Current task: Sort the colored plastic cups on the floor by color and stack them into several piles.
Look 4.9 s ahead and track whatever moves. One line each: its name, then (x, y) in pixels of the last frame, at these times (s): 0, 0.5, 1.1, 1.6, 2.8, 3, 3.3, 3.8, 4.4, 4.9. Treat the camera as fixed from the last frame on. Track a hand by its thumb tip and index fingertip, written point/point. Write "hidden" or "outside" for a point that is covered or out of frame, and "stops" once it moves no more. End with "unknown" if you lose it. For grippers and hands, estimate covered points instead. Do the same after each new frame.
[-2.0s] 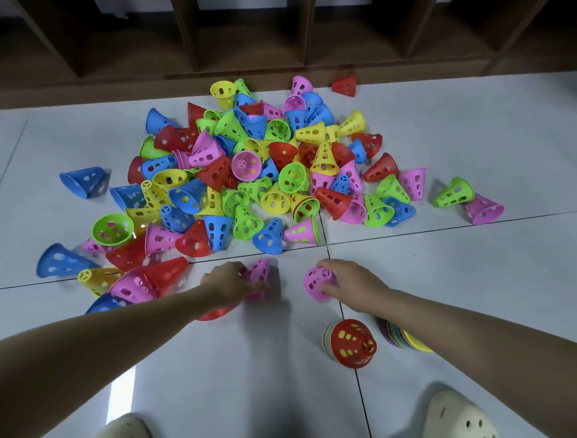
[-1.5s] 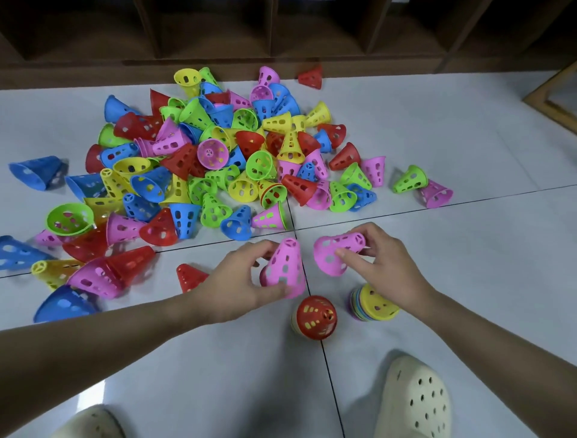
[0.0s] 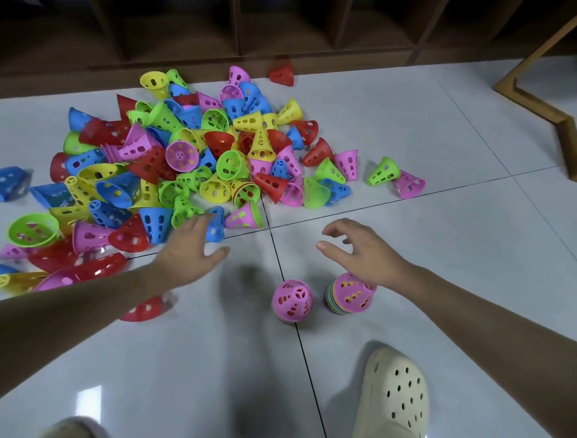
blue perforated cup: (215, 224) (210, 229) (203, 235) (227, 233) (295, 301) stops
pink perforated cup: (242, 217) (241, 219) (255, 223) (284, 199) (354, 293) stops
green perforated cup: (257, 214) (257, 214) (257, 214) (257, 214) (257, 214) (257, 214) (257, 214) (273, 257) (297, 238) (350, 255)
red perforated cup: (144, 309) (144, 309) (144, 309) (144, 309) (144, 309) (138, 308) (131, 306) (120, 305) (191, 268) (272, 286)
left hand: (232, 247)/(212, 216) (220, 238)/(216, 225) (208, 242)/(200, 233) (233, 230)/(225, 213) (244, 292)/(239, 269) (190, 288)/(186, 273) (157, 300)/(143, 268) (139, 301)/(130, 296) (200, 261)/(189, 227) (277, 279)/(272, 240)
right hand: (320, 245)/(323, 237) (245, 227)/(236, 208) (247, 235)/(254, 219) (269, 212)/(281, 196) (337, 261)/(339, 246) (308, 256)/(308, 244) (280, 260)/(277, 237) (273, 263)/(266, 242) (296, 244)/(295, 225) (353, 251)/(359, 239)

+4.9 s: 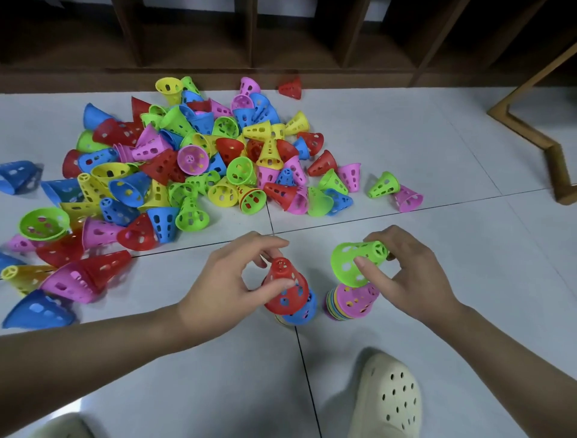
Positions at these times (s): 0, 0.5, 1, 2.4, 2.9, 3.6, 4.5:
green perforated cup: (356, 262) (358, 297) (357, 297) (357, 297) (357, 297) (357, 297) hidden
red perforated cup: (285, 287) (299, 303) (297, 303) (297, 303) (297, 303) hidden hidden
green perforated cup: (191, 215) (191, 215) (191, 215) (235, 250) (268, 253) (304, 300) (299, 304)
red perforated cup: (280, 195) (280, 195) (280, 195) (271, 202) (316, 203) (373, 269) (361, 297)
left hand: (291, 280)/(287, 244) (307, 307)/(316, 274) (242, 239)/(221, 205) (249, 245)/(240, 235) (282, 252)/(274, 234) (315, 308)/(315, 281) (253, 237)/(247, 229)
right hand: (361, 258)/(365, 247) (373, 299)/(371, 279) (338, 251)/(338, 238) (263, 209)/(277, 209) (306, 213)/(311, 204) (368, 284)/(368, 257) (347, 230)/(344, 230)

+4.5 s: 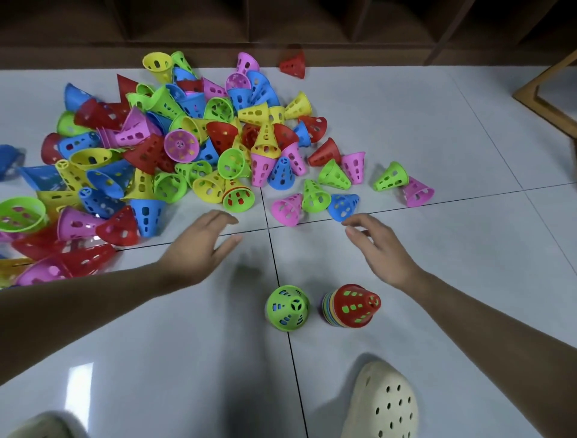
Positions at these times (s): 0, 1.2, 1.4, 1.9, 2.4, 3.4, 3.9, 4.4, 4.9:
pink perforated cup: (288, 210) (274, 222) (279, 220) (300, 216) (369, 245) (357, 305) stops
green perforated cup: (170, 187) (178, 193) (185, 203) (219, 214) (279, 265) (289, 310) stops
blue perforated cup: (147, 217) (147, 217) (147, 217) (147, 217) (147, 217) (147, 217) (147, 217) (198, 227) (220, 214)
green perforated cup: (315, 198) (315, 198) (315, 198) (315, 198) (315, 198) (315, 198) (315, 198) (315, 198) (302, 218)
left hand: (239, 236)/(235, 224) (190, 200)/(170, 189) (197, 205)/(169, 195) (229, 217)/(220, 208) (283, 304)/(282, 251) (159, 266)/(164, 232) (168, 266)/(148, 236) (213, 242)/(197, 217) (233, 234)/(221, 210)
right hand: (344, 231)/(341, 230) (271, 224)/(283, 227) (273, 220)/(283, 225) (291, 211)/(297, 216) (358, 249)/(363, 236) (333, 266)/(338, 263) (305, 244)/(309, 246) (310, 211)/(320, 194) (290, 208)/(303, 205)

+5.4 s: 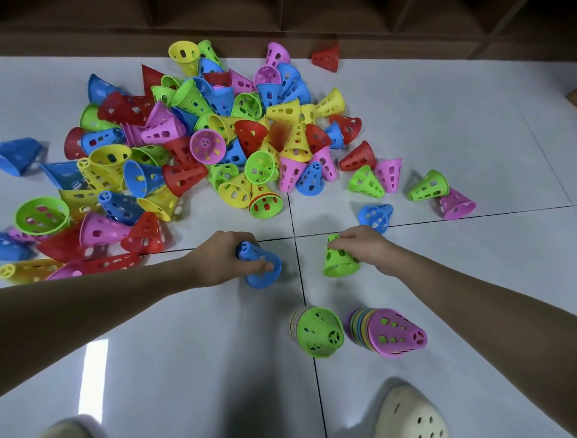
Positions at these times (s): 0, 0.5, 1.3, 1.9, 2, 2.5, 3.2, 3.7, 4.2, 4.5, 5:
blue perforated cup: (259, 265) (315, 313) (322, 331) (319, 333) (319, 333) (319, 333) (319, 333) (319, 333) (319, 333) hidden hidden
green perforated cup: (340, 257) (405, 301) (390, 333) (392, 334) (392, 334) (392, 334) (392, 334) (392, 334) (392, 334) hidden hidden
blue perforated cup: (375, 217) (375, 217) (375, 217) (375, 217) (375, 217) (375, 217) (366, 235) (374, 242) (430, 313) (405, 337) (396, 334)
green perforated cup: (261, 168) (261, 168) (261, 168) (261, 168) (261, 168) (261, 168) (269, 176) (294, 200) (323, 313) (324, 338) (320, 334)
left hand: (272, 262)/(256, 260) (329, 330)/(317, 295) (341, 359)/(342, 316) (299, 269)/(296, 242) (284, 242)/(279, 214) (275, 185)/(262, 162) (271, 191)/(266, 162) (304, 223)/(297, 195) (333, 344)/(326, 303) (330, 365)/(334, 323) (322, 347)/(318, 300)
right hand: (328, 245)/(338, 251) (405, 299)/(410, 283) (402, 350)/(419, 335) (402, 259)/(404, 259) (395, 248)/(398, 235) (394, 213)/(398, 200) (362, 226)/(373, 219) (368, 243)/(372, 243) (428, 321)/(443, 299) (403, 352)/(417, 331) (405, 345)/(409, 310)

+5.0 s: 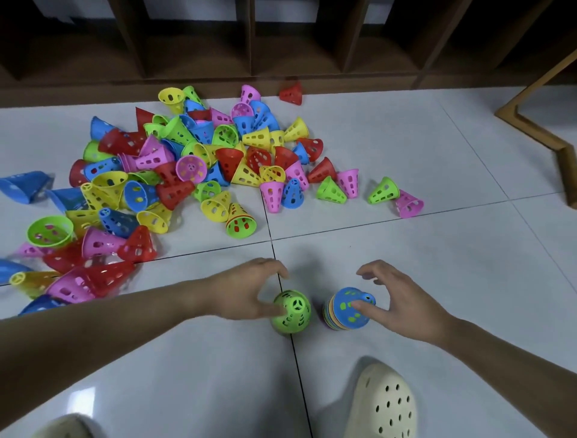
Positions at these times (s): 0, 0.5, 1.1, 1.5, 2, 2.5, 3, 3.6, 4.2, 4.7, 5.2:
yellow perforated cup: (216, 207) (216, 207) (223, 209) (213, 222) (218, 213) (279, 255) (291, 308) stops
pink perforated cup: (272, 196) (272, 196) (271, 193) (271, 194) (295, 194) (352, 256) (355, 304) stops
blue perforated cup: (292, 194) (292, 194) (292, 194) (292, 194) (292, 194) (292, 194) (292, 194) (292, 194) (292, 194) (284, 201) (291, 211)
left hand: (288, 312)/(285, 280) (224, 200)/(217, 189) (229, 217)/(209, 207) (225, 224)/(201, 224) (227, 208)/(221, 223) (286, 286)/(280, 251) (290, 327)/(297, 285) (235, 235)/(219, 206) (237, 240)/(228, 219) (235, 226)/(227, 210) (246, 221)/(235, 202)
right hand: (354, 303)/(358, 279) (300, 193)/(308, 190) (266, 205)/(277, 206) (264, 203)/(272, 202) (293, 204)/(295, 204) (356, 264)/(336, 244) (361, 315)/(355, 291) (307, 229)/(313, 225) (292, 198)/(296, 167) (285, 202)/(287, 190) (291, 211)/(299, 205)

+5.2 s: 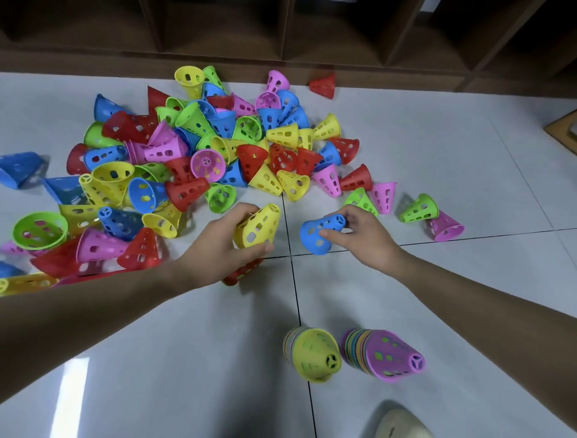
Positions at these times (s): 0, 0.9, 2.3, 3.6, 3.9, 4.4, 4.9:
yellow perforated cup: (258, 228) (317, 356) (312, 361) (312, 361) (312, 361) hidden hidden
red perforated cup: (242, 272) (242, 272) (285, 235) (316, 288) (323, 344) (314, 355) (311, 355)
blue perforated cup: (321, 233) (415, 360) (393, 357) (393, 357) (393, 357) hidden hidden
green perforated cup: (361, 201) (361, 201) (361, 201) (385, 256) (426, 320) (390, 356) (389, 358)
left hand: (273, 246)/(261, 220) (333, 385)/(334, 342) (289, 250)/(280, 225) (333, 316)/(318, 280) (342, 388)/(334, 328) (308, 380)/(336, 339) (277, 248)/(268, 211)
right hand: (323, 233)/(331, 227) (416, 360)/(417, 343) (366, 230)/(380, 207) (394, 248)/(400, 257) (431, 316)/(450, 309) (411, 359)/(410, 334) (402, 260)/(400, 266)

